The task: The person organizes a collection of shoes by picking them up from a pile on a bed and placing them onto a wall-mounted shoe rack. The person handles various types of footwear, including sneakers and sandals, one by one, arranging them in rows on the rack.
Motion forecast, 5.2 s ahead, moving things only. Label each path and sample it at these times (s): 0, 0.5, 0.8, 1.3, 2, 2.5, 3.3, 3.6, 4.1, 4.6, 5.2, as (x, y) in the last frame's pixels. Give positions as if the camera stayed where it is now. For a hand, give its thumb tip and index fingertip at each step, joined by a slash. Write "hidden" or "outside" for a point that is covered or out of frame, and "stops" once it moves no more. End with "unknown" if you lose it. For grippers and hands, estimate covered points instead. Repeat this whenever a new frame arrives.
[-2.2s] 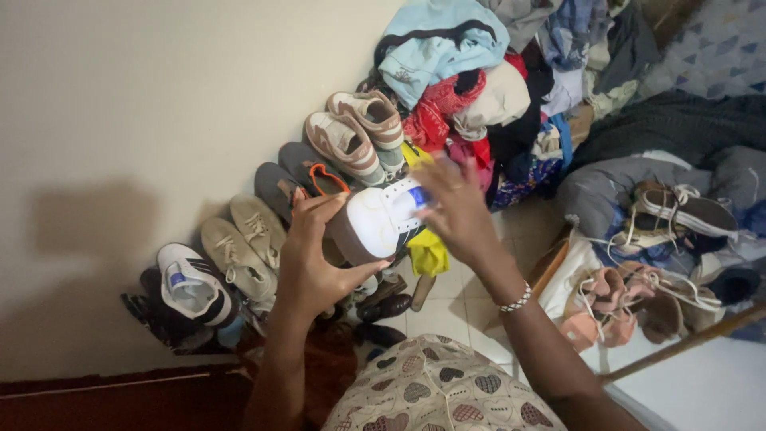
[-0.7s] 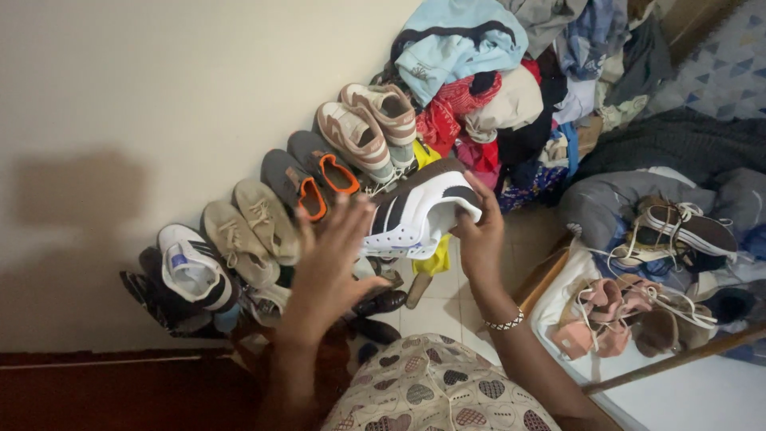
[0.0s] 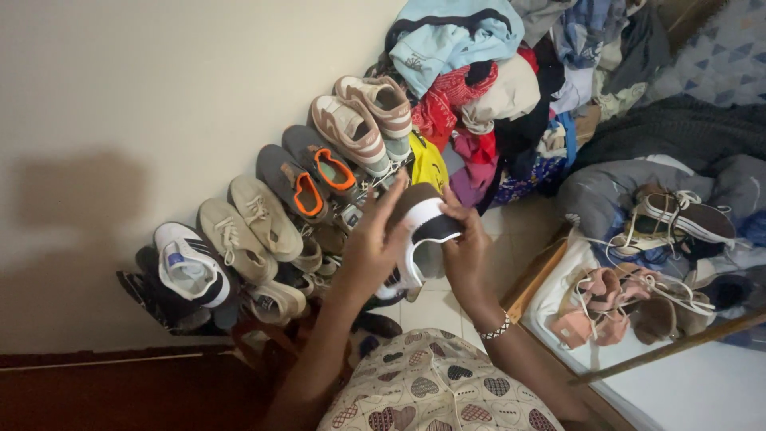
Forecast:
white sneaker with black stripes: (419, 233) (402, 246) (408, 253) (412, 253) (402, 224) (400, 211) (316, 240) (233, 257) (87, 283) (85, 287) (105, 285)
left hand: (413, 221)/(401, 174) (364, 213)/(376, 195) (393, 275)/(412, 207) (401, 270)/(411, 217) (375, 253)/(385, 216) (369, 256)/(370, 230) (316, 333)/(281, 282) (249, 344)/(198, 296) (137, 348)/(66, 313) (119, 325)/(96, 309) (132, 310)/(110, 299)
right hand: (433, 225)/(442, 210) (421, 233)/(425, 220) (416, 239)/(419, 226) (419, 245)/(421, 227) (443, 216)/(420, 198) (423, 239)/(438, 207) (358, 260)/(358, 222) (291, 271)/(285, 227) (156, 287)/(144, 250) (122, 288)/(101, 266) (142, 284)/(125, 269)

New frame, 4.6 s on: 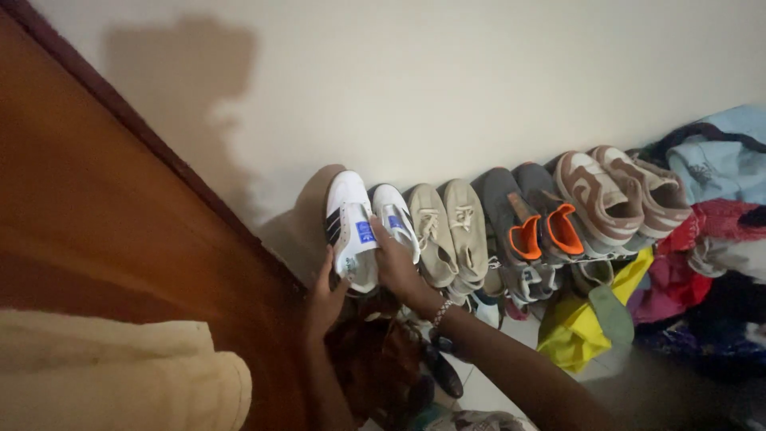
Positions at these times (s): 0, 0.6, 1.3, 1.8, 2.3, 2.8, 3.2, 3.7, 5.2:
white sneaker with black stripes: (352, 230) (351, 232) (365, 229) (369, 230) (368, 237) (369, 239) (384, 235) (417, 257) (417, 257)
white sneaker with black stripes: (397, 223) (397, 223) (402, 229) (406, 237) (406, 233) (408, 236) (424, 230) (455, 254) (455, 254)
left hand: (350, 277)/(330, 248) (353, 265)/(336, 243) (353, 264)/(345, 237) (353, 259)/(346, 236) (349, 260)/(344, 244) (355, 265)/(343, 250) (397, 272)/(366, 252) (401, 295)/(376, 272) (646, 429)/(658, 387)
right hand: (376, 247)/(371, 218) (376, 247)/(369, 225) (408, 254)/(424, 239) (423, 254)/(428, 255) (426, 249)/(428, 247) (421, 256)/(427, 247) (406, 283)/(428, 243) (409, 306)/(428, 265) (652, 429)/(667, 391)

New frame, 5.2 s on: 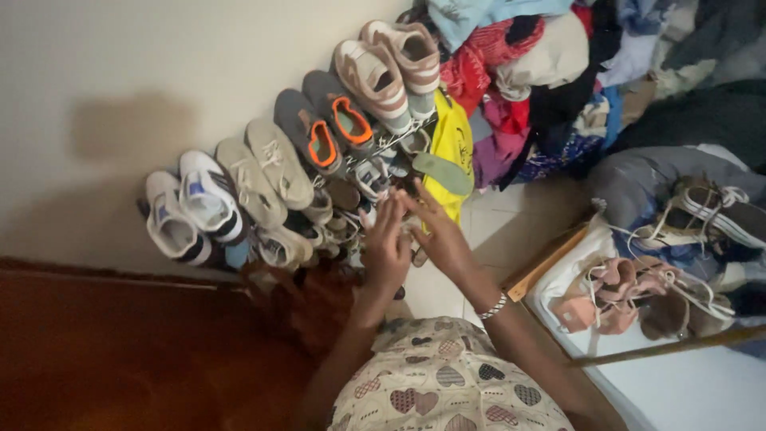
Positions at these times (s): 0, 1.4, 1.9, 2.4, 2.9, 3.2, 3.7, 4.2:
left hand: (402, 233)/(396, 196) (412, 235)/(404, 203) (413, 233)/(406, 200) (427, 231)/(418, 199) (447, 227)/(447, 196) (451, 226)/(453, 193) (455, 234)/(461, 204) (455, 231)/(465, 201)
right hand: (410, 231)/(401, 195) (415, 235)/(413, 202) (418, 235)/(412, 198) (430, 230)/(425, 196) (456, 229)/(452, 193) (460, 230)/(459, 191) (467, 236)/(468, 205) (470, 237)/(471, 198)

